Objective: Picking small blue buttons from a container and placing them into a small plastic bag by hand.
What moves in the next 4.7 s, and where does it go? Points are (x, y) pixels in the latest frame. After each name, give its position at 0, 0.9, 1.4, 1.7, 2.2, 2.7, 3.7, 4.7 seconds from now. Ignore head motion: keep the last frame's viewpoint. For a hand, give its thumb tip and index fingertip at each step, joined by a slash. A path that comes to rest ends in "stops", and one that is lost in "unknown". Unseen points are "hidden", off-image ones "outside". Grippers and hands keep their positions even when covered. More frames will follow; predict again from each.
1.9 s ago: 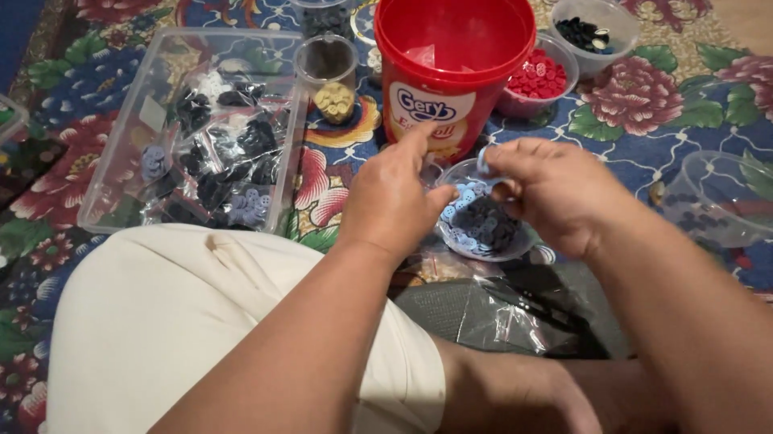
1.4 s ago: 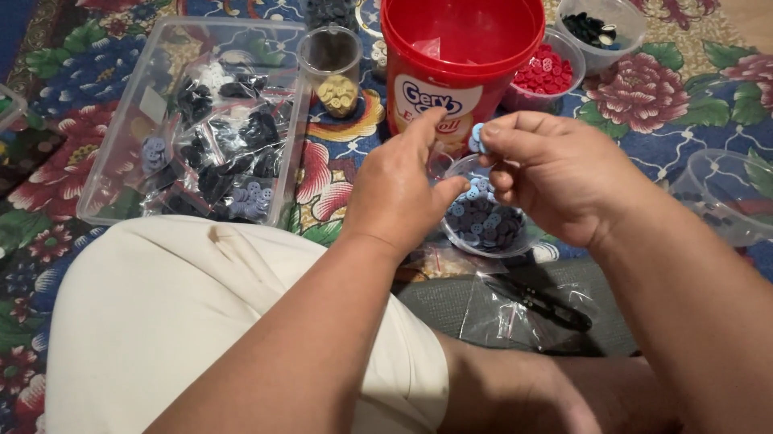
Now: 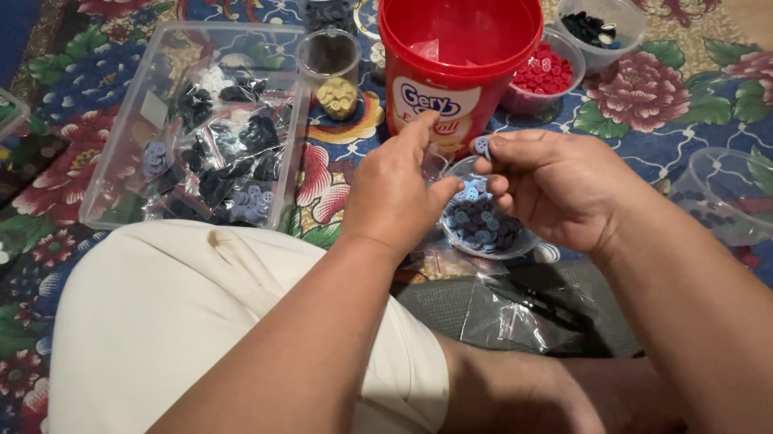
small clear zip bag with blue buttons: (435, 165) (439, 167) (442, 168) (452, 170) (455, 192) (451, 209) (184, 129) (184, 129)
small clear zip bag: hidden hidden hidden hidden hidden hidden (438, 230) (466, 202)
pile of empty clear zip bags: (437, 262) (437, 262) (437, 262) (437, 262) (437, 262) (437, 262) (405, 200) (373, 196)
left hand: (447, 189)/(431, 114) (438, 185)/(446, 119) (440, 189)/(433, 154) (466, 193)/(458, 159) (448, 169)/(453, 173) (456, 175)/(449, 186) (426, 246)/(421, 232) (447, 210)/(449, 207)
right hand: (497, 138)/(487, 146) (450, 188)/(448, 175) (464, 155)/(461, 151) (474, 170)/(464, 155) (476, 181)/(472, 189) (465, 192)/(467, 200) (472, 246)/(479, 240) (488, 205)/(478, 197)

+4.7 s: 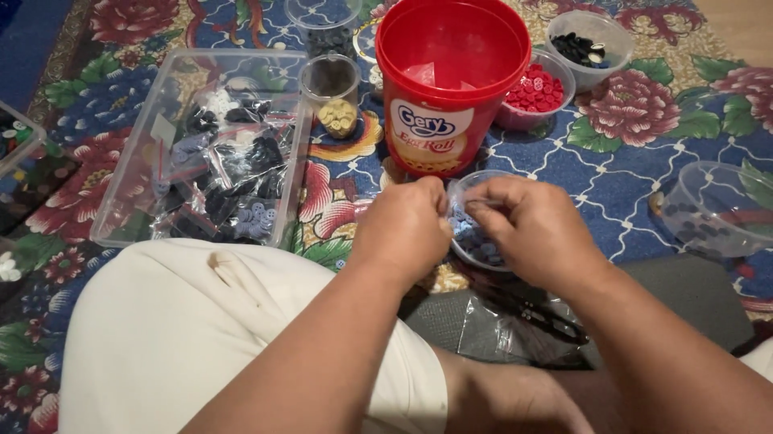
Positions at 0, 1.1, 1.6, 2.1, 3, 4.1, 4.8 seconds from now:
small clear zip bag: (455, 217) (432, 224) (441, 220) (447, 201) (451, 192) (463, 200) (465, 204)
left hand: (437, 225)/(440, 222) (450, 194)/(443, 194) (463, 185)/(448, 203) (458, 188)/(447, 198) (448, 205)/(437, 207) (449, 212)/(447, 206) (462, 226)/(459, 180)
right hand: (476, 219)/(467, 211) (499, 203)/(516, 163) (464, 211)/(454, 213) (465, 208)/(457, 198) (460, 213)/(458, 204) (507, 204)/(482, 191) (481, 219)/(461, 211)

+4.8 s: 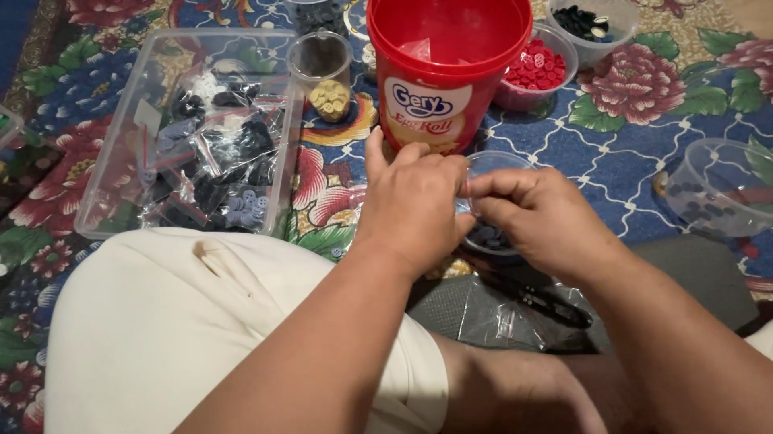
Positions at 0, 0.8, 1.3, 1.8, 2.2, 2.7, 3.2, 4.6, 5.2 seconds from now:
small clear zip bag: (465, 193) (449, 190) (441, 186) (450, 176) (452, 181) stops
pinch of small blue buttons: hidden hidden hidden (477, 190) (497, 167) (458, 166) (494, 172) (483, 175) (457, 173)
left hand: (463, 215)/(459, 168) (444, 205)/(443, 176) (442, 204)/(431, 171) (458, 202)/(446, 155) (470, 204)/(457, 149) (471, 203)/(461, 149) (475, 204)/(461, 147) (464, 206)/(451, 154) (467, 208)/(452, 152)
right hand: (482, 208)/(461, 199) (503, 210)/(489, 201) (531, 178)/(520, 161) (492, 187)/(491, 188) (503, 166)/(499, 173) (480, 178)/(467, 166) (508, 162)/(501, 157) (496, 169)/(485, 172) (469, 172)/(454, 160)

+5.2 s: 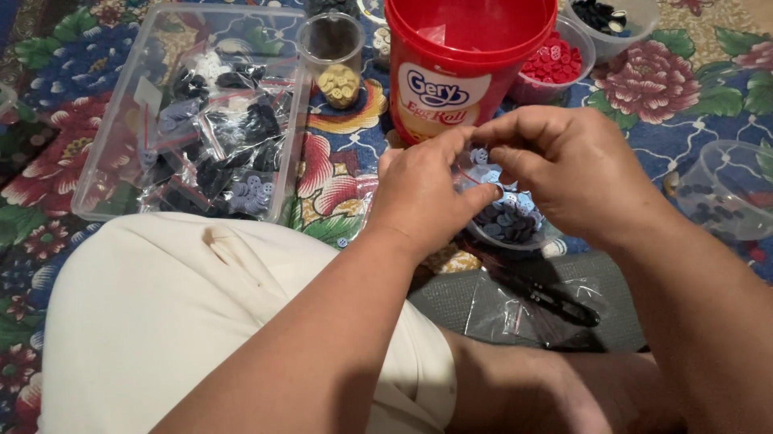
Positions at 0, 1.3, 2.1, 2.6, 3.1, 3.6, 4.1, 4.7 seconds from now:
small clear zip bag: (471, 169) (461, 165) (464, 171) (460, 173) (467, 170) (465, 175) (479, 188) (483, 174)
pinch of small blue buttons: (479, 156) (513, 158) (500, 119) hidden hidden hidden hidden hidden
small blue button: hidden hidden hidden hidden hidden hidden (519, 148) (505, 155)
left hand: (486, 193)/(473, 135) (474, 190)/(459, 135) (477, 200)/(466, 144) (471, 199)/(463, 148) (477, 198)/(469, 145) (476, 197)/(463, 146) (491, 212)/(464, 164) (491, 197)/(475, 144)
right hand: (493, 155)/(476, 143) (519, 169)/(511, 140) (510, 129)/(499, 120) (481, 195)/(481, 192) (490, 151)/(480, 131) (488, 216)/(491, 212) (536, 150)/(526, 154) (516, 155)/(496, 155)

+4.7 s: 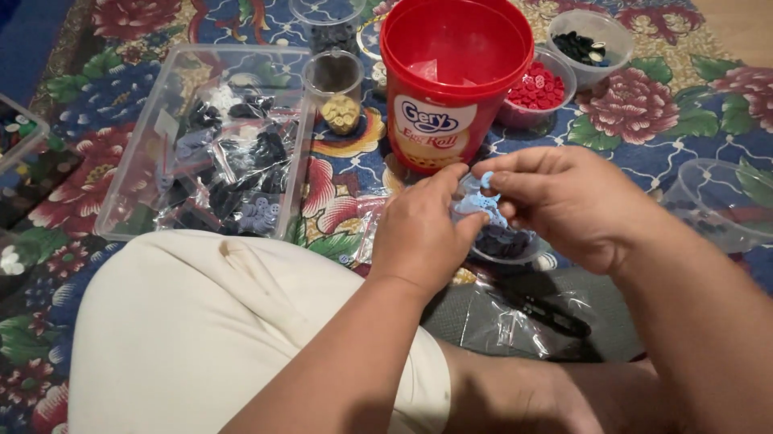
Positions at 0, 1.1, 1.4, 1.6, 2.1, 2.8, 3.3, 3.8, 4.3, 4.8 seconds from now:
small clear zip bag: (469, 197) (478, 161) (465, 169) (459, 177) (450, 183) (448, 187) (467, 198) (470, 211) (438, 182) (468, 222)
left hand: (476, 218)/(460, 169) (458, 181)/(453, 165) (452, 188)/(459, 186) (451, 191)/(458, 195) (450, 198)/(457, 201) (440, 207)/(428, 175) (464, 211)/(468, 184) (459, 220)/(466, 216) (452, 198)/(455, 182) (482, 242)/(463, 217)
right hand: (497, 180)/(479, 179) (521, 143)/(514, 136) (508, 171)/(498, 158) (495, 189)/(480, 175) (483, 198)/(478, 191) (472, 201)/(476, 208) (477, 196)/(476, 202) (476, 218)/(476, 218) (523, 215)/(512, 202) (515, 209)/(508, 212)

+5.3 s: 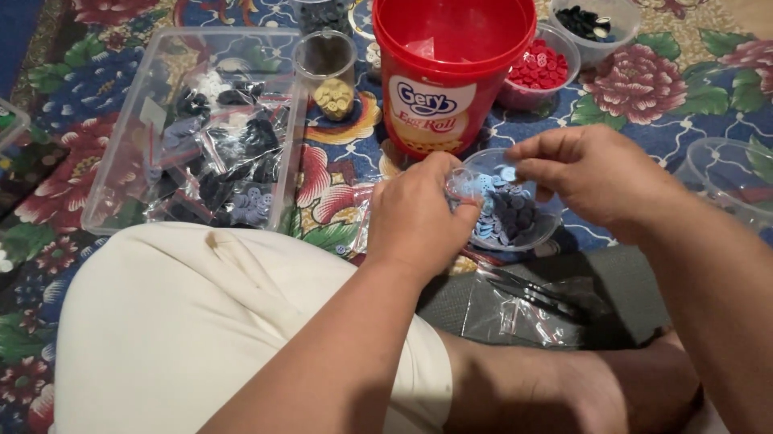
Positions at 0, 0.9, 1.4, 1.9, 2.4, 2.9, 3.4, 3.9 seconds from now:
pinch of small blue buttons: (508, 172) (524, 171) (522, 165) (472, 167) (469, 166) (471, 177) (521, 171) (478, 162)
right hand: (521, 174)/(508, 163) (535, 167)/(525, 169) (528, 163)/(520, 171) (485, 169)/(470, 170) (479, 160)/(476, 172) (485, 181)/(475, 179) (528, 162)/(517, 147) (493, 165)/(488, 153)

